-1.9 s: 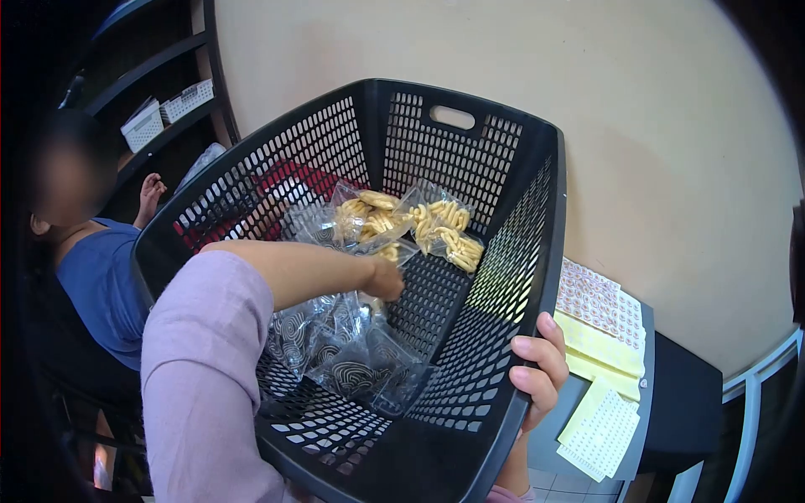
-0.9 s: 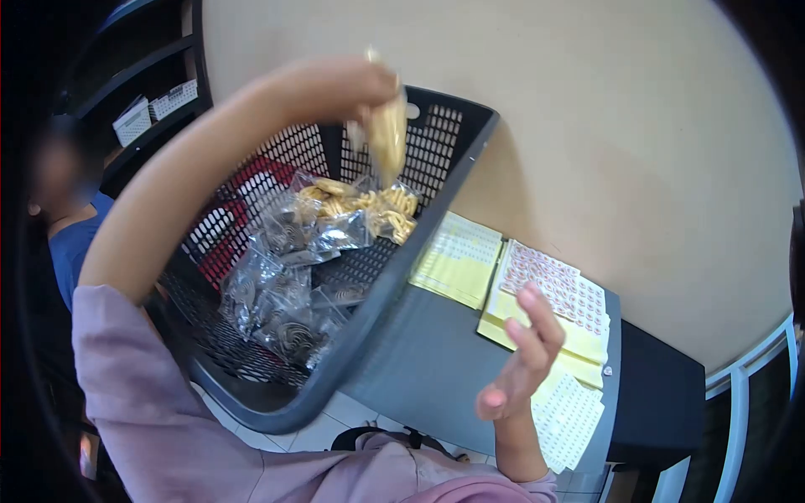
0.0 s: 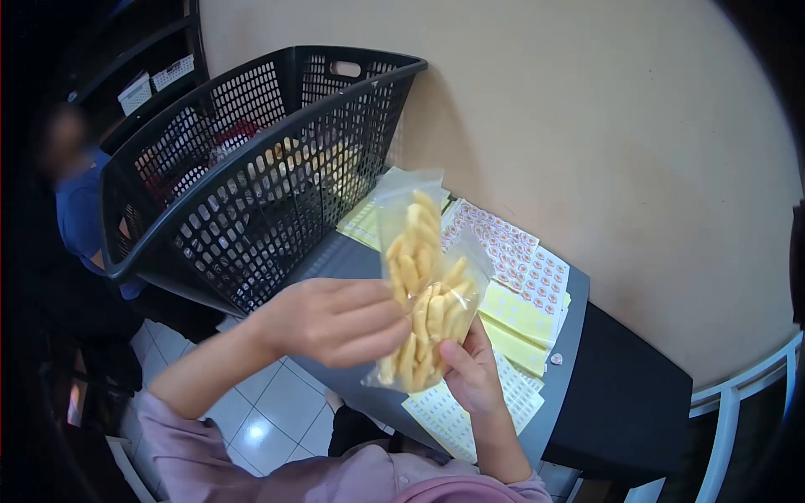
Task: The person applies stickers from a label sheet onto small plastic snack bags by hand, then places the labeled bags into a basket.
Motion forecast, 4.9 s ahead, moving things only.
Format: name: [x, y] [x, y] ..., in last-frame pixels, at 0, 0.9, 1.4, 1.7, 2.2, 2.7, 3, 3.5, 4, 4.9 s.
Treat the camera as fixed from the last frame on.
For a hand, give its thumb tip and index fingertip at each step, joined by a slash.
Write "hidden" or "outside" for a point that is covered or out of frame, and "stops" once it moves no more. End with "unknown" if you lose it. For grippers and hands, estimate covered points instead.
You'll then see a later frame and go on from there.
clear bag of yellow snack sticks: [447, 308] [454, 332] [465, 350] [468, 342] [465, 358] [459, 369] [464, 365] [465, 368] [469, 362] [476, 356]
clear bag of yellow snack sticks: [410, 245] [369, 286] stops
left hand: [381, 325]/[389, 320] [432, 331]/[439, 287] [477, 339]/[479, 329] [477, 334]/[480, 301] [478, 352]/[482, 306] [473, 361]/[469, 322] [474, 356]/[466, 306] [467, 346]/[462, 293] [454, 331]/[459, 277] [458, 348]/[455, 285]
right hand: [441, 342]/[443, 296] [444, 354]/[463, 331] [491, 337]/[497, 330] [487, 333]/[492, 330] [481, 355]/[491, 352] [480, 364]/[487, 363] [486, 364]/[489, 361] [506, 368]/[493, 356] [514, 364]/[503, 354] [480, 365]/[498, 347]

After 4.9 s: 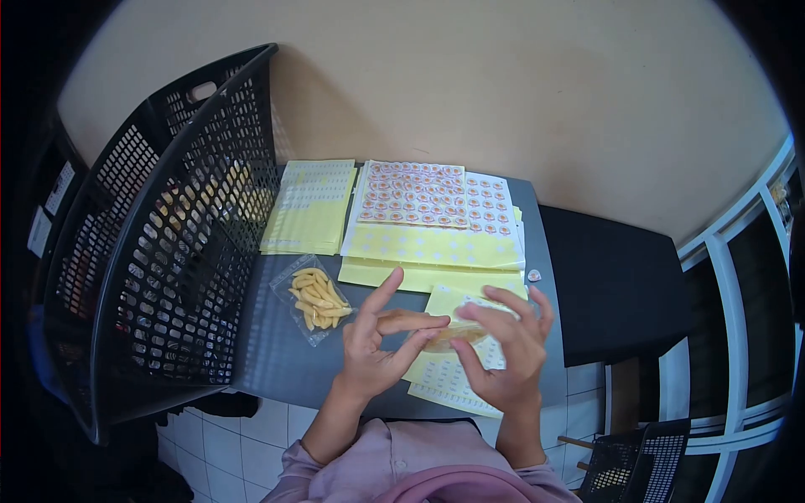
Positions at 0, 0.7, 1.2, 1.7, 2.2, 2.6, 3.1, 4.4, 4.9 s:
clear bag of yellow snack sticks: [450, 337] [378, 328] [386, 360] [386, 360] [403, 364] [417, 334] [445, 306] [424, 293] [409, 265]
yellow sheet of small white labels: [463, 355] [463, 355] [472, 342] [489, 345] [492, 347] stops
left hand: [429, 327]/[392, 265] [345, 291]/[332, 266] [426, 339]/[415, 323] [442, 352]/[438, 313] [451, 347]/[429, 292] [395, 270]/[379, 249] [442, 326]/[444, 290] [428, 316]/[412, 265] [422, 319]/[405, 261]
right hand: [460, 336]/[471, 313] [478, 322]/[485, 304] [467, 350]/[460, 332] [452, 359]/[460, 348] [464, 352]/[464, 349] [410, 404]/[406, 377] [465, 325]/[460, 311] [467, 282]/[472, 279] [393, 317]/[397, 288]

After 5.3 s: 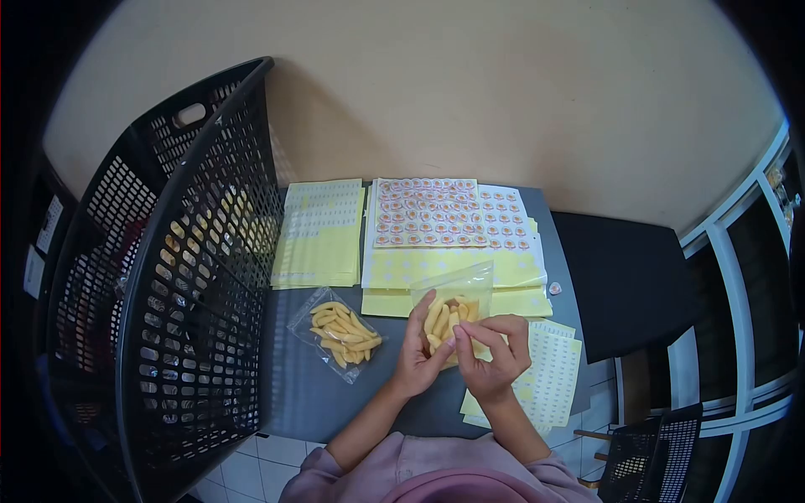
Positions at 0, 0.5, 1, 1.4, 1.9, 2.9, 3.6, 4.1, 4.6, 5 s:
clear bag of yellow snack sticks: [453, 314] [455, 309] [454, 309] [454, 310] [454, 313] [455, 362] stops
large sheets of round red stickers: [452, 234] [452, 234] [452, 234] [452, 234] [452, 234] [452, 218] [449, 214] [446, 215] [450, 190] [455, 219]
small white label: [458, 327] [438, 302] [437, 299] [436, 301] [433, 306] hidden hidden hidden hidden hidden
left hand: [452, 341]/[432, 293] [449, 348]/[432, 298] [446, 349]/[431, 300] [452, 345]/[432, 299] [453, 344]/[435, 300] [431, 247]/[431, 240] [416, 241]/[414, 234] [412, 242]/[408, 235] [412, 195]/[408, 190] [431, 232]/[429, 227]
right hand: [460, 328]/[467, 323] [435, 313]/[437, 312] [431, 312]/[435, 308] [427, 325]/[429, 310] [436, 328]/[445, 304] [504, 332]/[509, 313] [504, 242]/[511, 227] [497, 232]/[509, 232] [501, 231]/[506, 233] [503, 217]/[505, 209]

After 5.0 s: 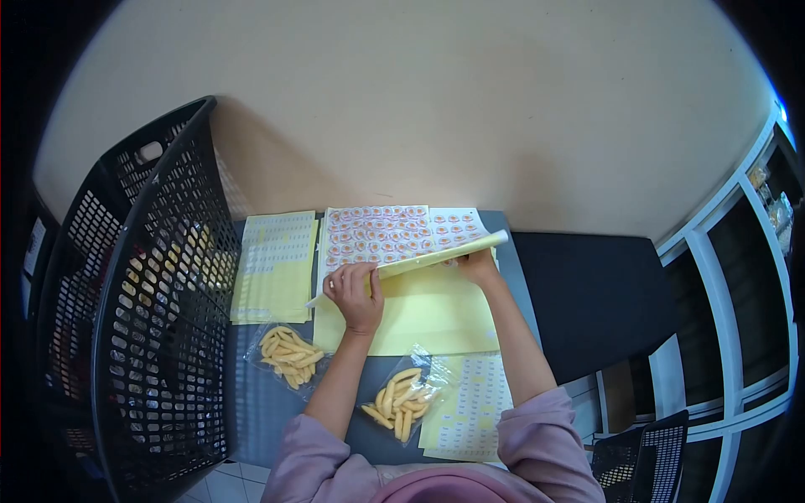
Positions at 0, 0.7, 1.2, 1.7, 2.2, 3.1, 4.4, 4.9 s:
clear bag of yellow snack sticks: [404, 397] [404, 397] [404, 397] [404, 397] [404, 397] [404, 397] [413, 362] [408, 360]
round red and white sticker: hidden [468, 257] [470, 258] [470, 257] [473, 257] [536, 261] [434, 359] [416, 367]
left hand: [374, 269]/[372, 264] [364, 270]/[360, 264] [364, 269]/[359, 263] [364, 268]/[360, 264] [362, 269]/[357, 263] [382, 268]/[379, 262] [411, 375]/[401, 343] [408, 376]/[400, 343]
right hand: [457, 245]/[459, 236] [466, 255]/[465, 258] [468, 253]/[466, 256] [470, 251]/[465, 253] [473, 248]/[465, 253] [540, 255]/[535, 248] [441, 351]/[439, 332] [423, 356]/[416, 333]

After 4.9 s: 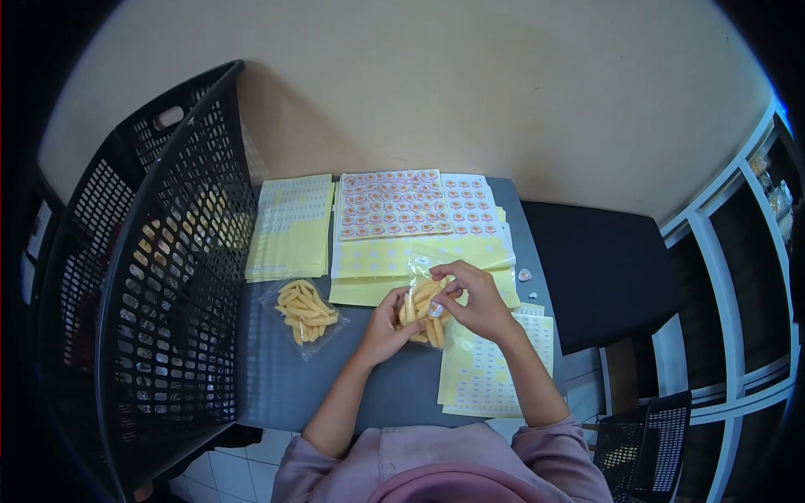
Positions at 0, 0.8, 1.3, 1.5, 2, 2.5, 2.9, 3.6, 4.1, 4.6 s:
clear bag of yellow snack sticks: [425, 308] [427, 304] [428, 304] [429, 305] [429, 307] [433, 307] [452, 318] [665, 410] hidden hidden
small white label: [420, 263] [413, 260] [409, 262] [409, 264] [411, 267] [414, 267] [440, 278] hidden hidden hidden
round red and white sticker: [435, 309] [431, 301] [430, 307] [428, 310] [429, 313] [430, 315] [448, 326] [670, 412] hidden hidden
left hand: [425, 323]/[417, 291] [423, 321]/[418, 290] [427, 324]/[420, 290] [422, 310]/[418, 291] [418, 307]/[418, 290] [422, 307]/[420, 292] [447, 344]/[437, 304] [456, 340]/[459, 316] [451, 336]/[450, 324] [307, 327]/[276, 308]
right hand: [442, 298]/[435, 275] [431, 303]/[427, 281] [431, 306]/[485, 262] [430, 309]/[482, 263] [440, 317]/[478, 263] [443, 317]/[477, 268] [459, 321]/[495, 284] [669, 415]/[667, 411] [651, 440]/[647, 438] [604, 330]/[611, 336]

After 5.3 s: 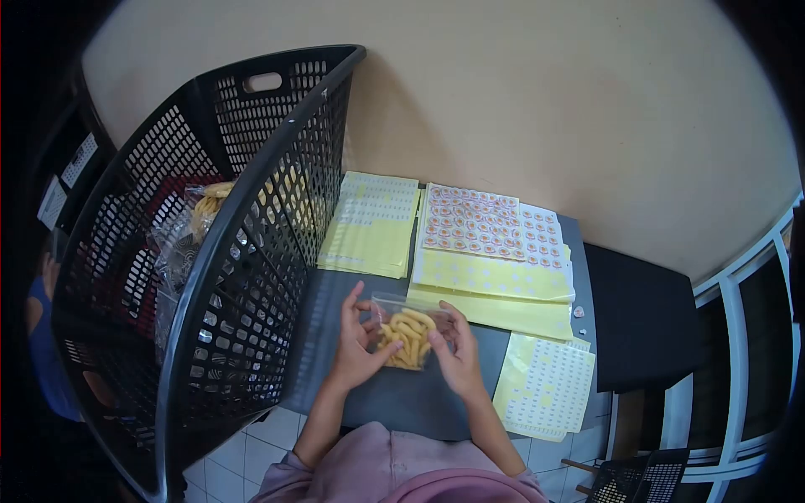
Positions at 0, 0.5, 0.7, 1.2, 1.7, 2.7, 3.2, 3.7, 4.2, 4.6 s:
clear bag of yellow snack sticks: [406, 334] [463, 355] [476, 360] [485, 362] [491, 371] [498, 366] [499, 356] [496, 358] [500, 369] [474, 386]
left hand: [401, 343]/[361, 285] [472, 333]/[459, 295] [495, 330]/[484, 289] [506, 339]/[482, 289] [512, 354]/[484, 317] [514, 349]/[482, 313] [501, 340]/[475, 306] [490, 339]/[467, 288] [512, 353]/[475, 289] [466, 373]/[462, 328]
right hand: [427, 334]/[436, 310] [491, 326]/[489, 323] [507, 327]/[508, 323] [511, 341]/[515, 335] [516, 353]/[524, 349] [544, 346]/[530, 342] [547, 342]/[532, 336] [550, 340]/[534, 336] [550, 354]/[534, 348] [503, 376]/[506, 371]

